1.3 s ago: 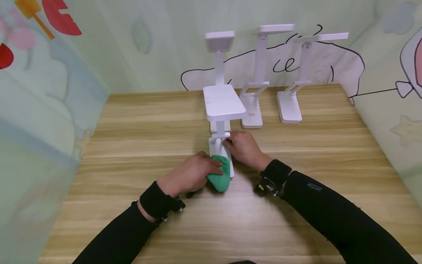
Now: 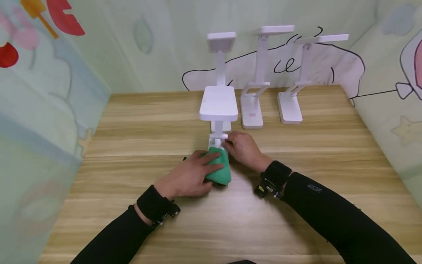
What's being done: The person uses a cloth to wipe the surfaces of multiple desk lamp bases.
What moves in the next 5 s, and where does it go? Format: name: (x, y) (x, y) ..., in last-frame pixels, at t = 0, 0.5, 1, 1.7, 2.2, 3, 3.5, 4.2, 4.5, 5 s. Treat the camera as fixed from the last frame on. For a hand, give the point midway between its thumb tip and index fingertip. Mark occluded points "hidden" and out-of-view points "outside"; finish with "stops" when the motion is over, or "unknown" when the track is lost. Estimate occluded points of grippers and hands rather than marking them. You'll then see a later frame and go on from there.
green and black cloth: (220, 169) (223, 175) (216, 173) (197, 156) (200, 155) (224, 161) (240, 166) (269, 151) (273, 146) (259, 155)
white folding desk lamp: (218, 133) (219, 133) (220, 132) (220, 132) (221, 130) (229, 130) (238, 128) (239, 128) (225, 130) (214, 130)
left hand: (220, 169) (231, 174) (223, 176) (203, 157) (211, 145) (224, 146) (235, 157) (238, 169) (225, 164) (226, 171)
right hand: (229, 144) (230, 144) (229, 144) (230, 144) (235, 139) (231, 166) (246, 163) (280, 143) (284, 138) (267, 148)

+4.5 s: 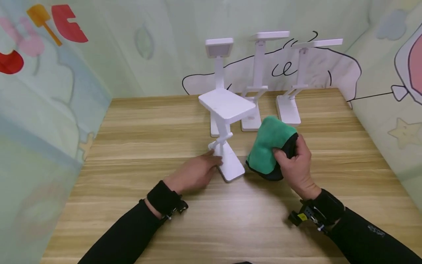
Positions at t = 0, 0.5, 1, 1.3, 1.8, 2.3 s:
green and black cloth: (271, 148) (257, 157) (256, 158) (256, 157) (255, 158) hidden
white folding desk lamp: (224, 133) (213, 132) (199, 132) (188, 125) (179, 110) hidden
left hand: (224, 166) (225, 173) (213, 170) (204, 164) (194, 146) unknown
right hand: (281, 140) (265, 150) stops

